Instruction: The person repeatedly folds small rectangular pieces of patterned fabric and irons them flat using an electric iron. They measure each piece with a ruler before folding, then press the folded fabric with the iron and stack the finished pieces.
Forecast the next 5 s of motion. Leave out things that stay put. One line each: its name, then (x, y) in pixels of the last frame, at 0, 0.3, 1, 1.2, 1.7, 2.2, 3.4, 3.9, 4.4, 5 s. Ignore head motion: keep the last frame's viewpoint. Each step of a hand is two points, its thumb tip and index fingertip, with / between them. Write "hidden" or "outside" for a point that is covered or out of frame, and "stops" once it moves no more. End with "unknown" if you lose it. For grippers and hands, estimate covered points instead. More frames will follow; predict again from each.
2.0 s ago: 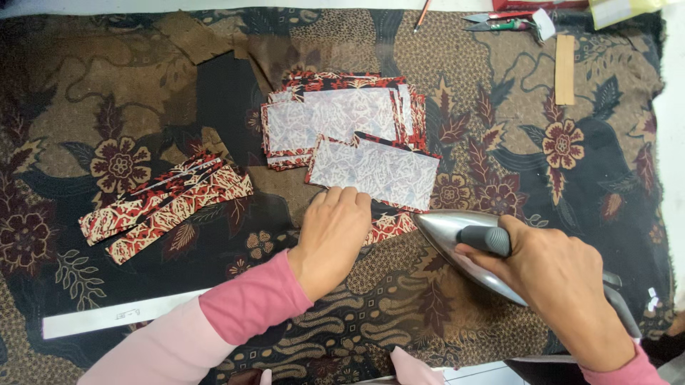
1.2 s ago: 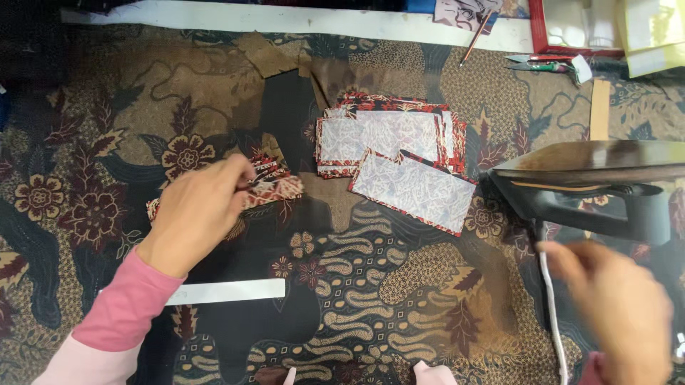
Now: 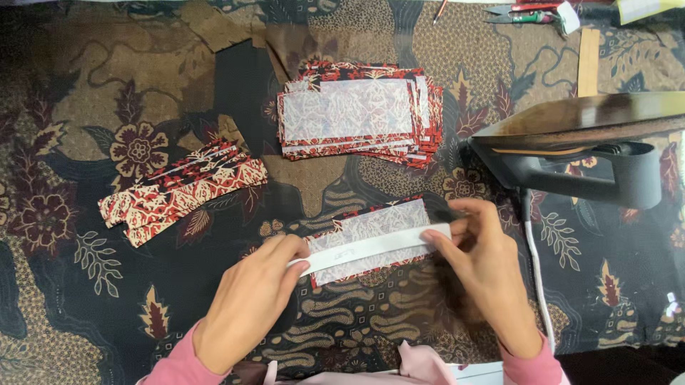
white ruler strip: (364, 248) (350, 246) (342, 244) (342, 242) (341, 238) (337, 235) hidden (331, 236) (154, 292) (152, 299)
left hand: (304, 264)/(303, 254) (297, 263)/(297, 255) (334, 294)/(336, 262) (329, 283)/(331, 263) (320, 271)/(326, 253) (329, 269)/(331, 249) (327, 259)/(329, 245) (304, 263)/(325, 242) (124, 299)/(132, 273) (365, 285)/(366, 236)
right hand: (431, 236)/(458, 205) (418, 232)/(454, 201) (404, 266)/(399, 233) (386, 293)/(399, 231) (400, 237)/(404, 228) (409, 240)/(394, 223) (414, 244)/(399, 218) (338, 314)/(348, 228) (336, 311)/(347, 230) (382, 293)/(419, 218)

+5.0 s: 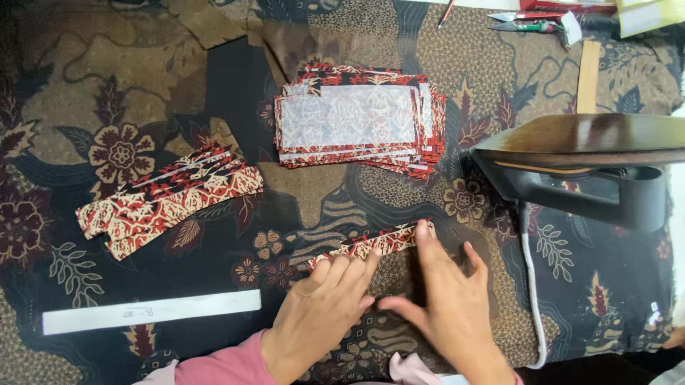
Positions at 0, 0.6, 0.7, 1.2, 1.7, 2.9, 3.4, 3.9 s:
grey electric iron: (578, 166) (499, 222) (477, 248) (400, 255) (394, 262) (483, 256) (565, 212) (585, 187)
red patterned fabric piece: (372, 245) (373, 246) (371, 246) hidden hidden (382, 254) (383, 253) (201, 213)
red patterned fabric piece: (347, 117) (347, 117) (347, 117) (347, 117) (349, 124) (397, 172) stops
left hand: (370, 297)/(372, 247) (364, 293)/(370, 246) (354, 292)/(367, 249) (294, 205)/(308, 181) (335, 170)/(329, 163) (358, 250)/(358, 240) (364, 263)/(372, 245) (190, 219)/(186, 200)
right hand: (386, 305)/(427, 229) (498, 245)/(531, 227) (465, 265)/(497, 243) (378, 291)/(395, 262) (367, 295)/(385, 269) (463, 272)/(487, 249) (563, 233)/(562, 213) (501, 257)/(510, 251)

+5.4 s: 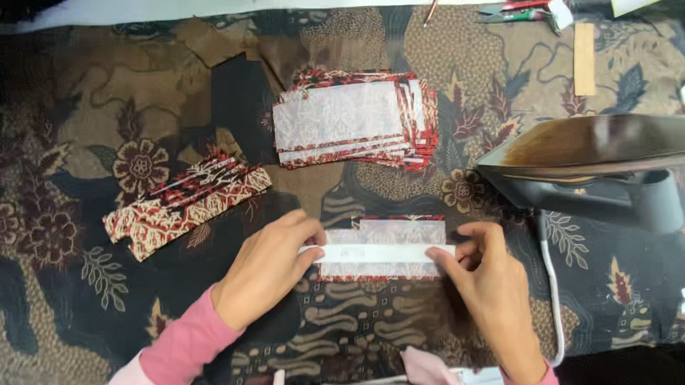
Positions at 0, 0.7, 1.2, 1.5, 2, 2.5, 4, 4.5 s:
white ruler strip: (366, 253) (363, 240) (368, 231) (369, 239) (364, 234) (360, 242) (232, 264) (176, 304)
red patterned fabric piece: (382, 248) (382, 248) (385, 224) (387, 236) stops
left hand: (321, 249)/(319, 238) (328, 266)/(350, 250) (339, 259)/(340, 246) (342, 255)/(344, 244) (347, 267)/(356, 249) (344, 266)/(352, 244) (201, 274)/(229, 254) (365, 286)/(374, 233)
right hand: (437, 244)/(470, 222) (433, 268)/(422, 239) (405, 276)/(420, 242) (423, 252)/(426, 239) (423, 256)/(414, 241) (405, 267)/(413, 242) (343, 306)/(364, 225) (355, 305)/(379, 225)

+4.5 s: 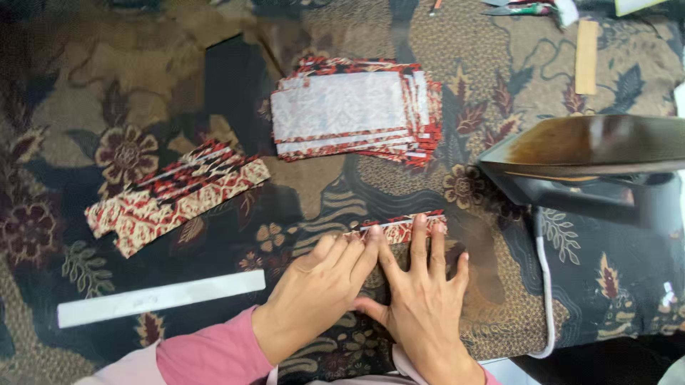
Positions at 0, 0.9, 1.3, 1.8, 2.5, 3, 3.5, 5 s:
grey electric iron: (589, 170) (491, 246) (404, 255) (411, 245) (449, 252) (524, 254) (563, 171) (583, 152)
white ruler strip: (163, 298) (163, 298) (163, 298) (163, 298) (163, 298) (163, 298) (163, 298) (386, 267)
red patterned fabric piece: (385, 231) (379, 235) hidden hidden (343, 253) (396, 239) (339, 235) (208, 217)
red patterned fabric piece: (339, 106) (339, 106) (339, 106) (340, 110) (394, 144) (388, 245) stops
left hand: (363, 285)/(373, 231) (355, 271)/(371, 240) (328, 177)/(342, 149) (345, 147)/(340, 140) (385, 178)/(382, 174) (382, 239)/(383, 219) (322, 241)/(323, 219) (323, 264)/(322, 251)
right hand: (352, 303)/(377, 223) (454, 260)/(496, 244) (376, 281)/(396, 256) (379, 278)/(394, 248) (409, 272)/(433, 251) (492, 260)/(517, 244) (616, 192)/(587, 194) (453, 253)/(472, 232)

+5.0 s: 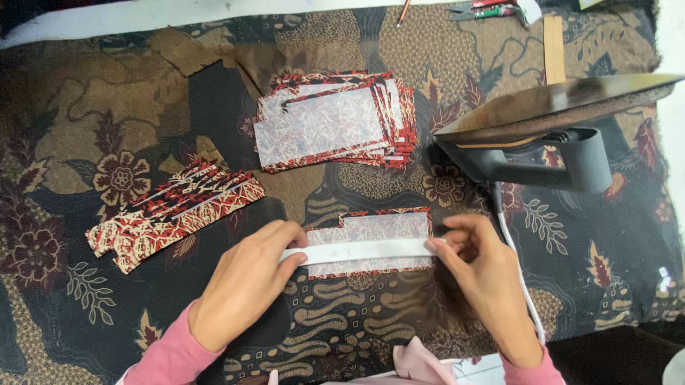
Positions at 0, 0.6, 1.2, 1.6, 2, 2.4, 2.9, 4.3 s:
white ruler strip: (353, 251) (354, 241) (349, 240) (351, 239) (351, 242) (350, 237) stops
red patterned fabric piece: (369, 244) (369, 244) (369, 244) (369, 244) (371, 236) (375, 234) stops
left hand: (302, 257)/(301, 245) (302, 250)/(302, 237) (335, 284)/(332, 247) (331, 282)/(331, 257) (333, 267)/(332, 250) (328, 255)/(329, 245) (333, 270)/(343, 246) (335, 245)/(336, 236)
right hand: (434, 244)/(453, 222) (428, 240)/(447, 224) (389, 286)/(407, 239) (379, 294)/(407, 237) (403, 262)/(408, 237) (411, 248)/(413, 235) (415, 259)/(403, 237) (346, 304)/(363, 227)

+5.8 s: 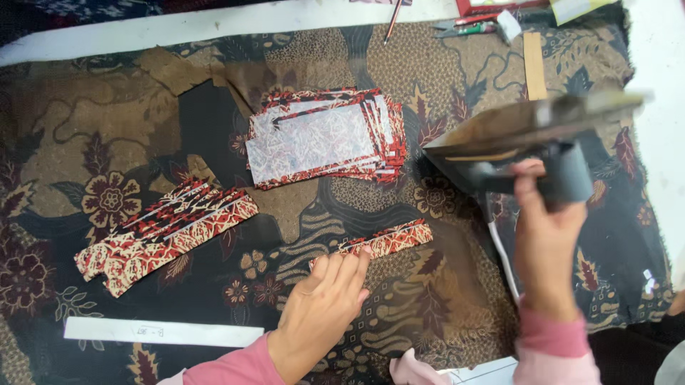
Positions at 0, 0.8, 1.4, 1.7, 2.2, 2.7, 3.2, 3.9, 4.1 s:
grey electric iron: (524, 145) (391, 252) (394, 251) (398, 249) (494, 245) (562, 200) (545, 167) stops
white ruler strip: (166, 333) (166, 333) (166, 333) (166, 333) (166, 333) (166, 333) (166, 333) (263, 309) (342, 298)
red patterned fabric piece: (372, 245) hidden hidden hidden (378, 253) (382, 256) (195, 246) stops
red patterned fabric piece: (311, 143) (311, 143) (319, 141) (353, 143) (362, 161) (362, 161) (362, 161) (377, 256) (379, 256)
left hand: (365, 291)/(362, 245) (311, 201)/(321, 174) (325, 170)/(319, 163) (358, 165)/(351, 159) (367, 243)/(362, 233) (365, 258)/(369, 251) (190, 250)/(190, 241) (296, 308)/(289, 295) (373, 304)/(369, 287)
right hand: (513, 181)/(538, 165) (373, 290)/(386, 258) (370, 290)/(379, 257) (375, 282)/(382, 253) (459, 254)/(487, 232) (563, 208)/(557, 204) (493, 237)/(497, 228) (400, 309)/(393, 288) (416, 287)/(429, 261)

